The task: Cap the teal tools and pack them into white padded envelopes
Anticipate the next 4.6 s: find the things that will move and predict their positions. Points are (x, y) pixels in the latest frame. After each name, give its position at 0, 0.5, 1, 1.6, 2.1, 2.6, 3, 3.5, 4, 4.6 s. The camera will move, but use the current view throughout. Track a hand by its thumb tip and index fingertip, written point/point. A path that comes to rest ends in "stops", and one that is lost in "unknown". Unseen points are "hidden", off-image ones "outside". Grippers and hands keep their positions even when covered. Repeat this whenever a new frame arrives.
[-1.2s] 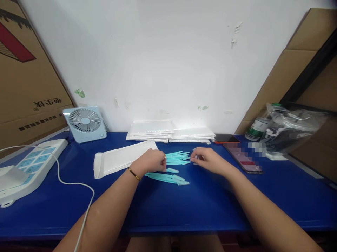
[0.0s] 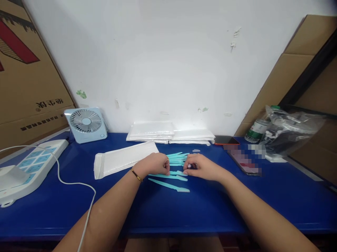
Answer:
teal tool: (168, 177) (173, 176) (174, 160) hidden hidden hidden hidden hidden hidden hidden
teal tool: (169, 185) (169, 185) (169, 185) (179, 165) hidden hidden hidden hidden hidden hidden
teal tool: hidden hidden hidden hidden (178, 148) (181, 153) (194, 137) (176, 158) stops
clear plastic cap: hidden hidden hidden hidden (195, 145) (188, 153) (208, 138) (184, 160) stops
clear plastic cap: hidden hidden hidden hidden hidden hidden hidden hidden (196, 147) (186, 154)
left hand: (169, 175)/(167, 173) (173, 177)/(170, 172) (174, 166)/(170, 159) (175, 170)/(174, 169) (174, 149)/(172, 157) (179, 153)/(173, 161) (177, 164)/(176, 150) (180, 167)/(180, 166) (171, 154)/(171, 157) (175, 154)/(176, 156)
right hand: (184, 173)/(185, 172) (194, 159)/(195, 160) (195, 158)/(198, 159) (190, 165)/(186, 162) (200, 144)/(202, 149) (191, 152)/(192, 157) (210, 139)/(209, 140) (194, 150)/(191, 149) (197, 148)/(197, 150) (187, 154)/(185, 156)

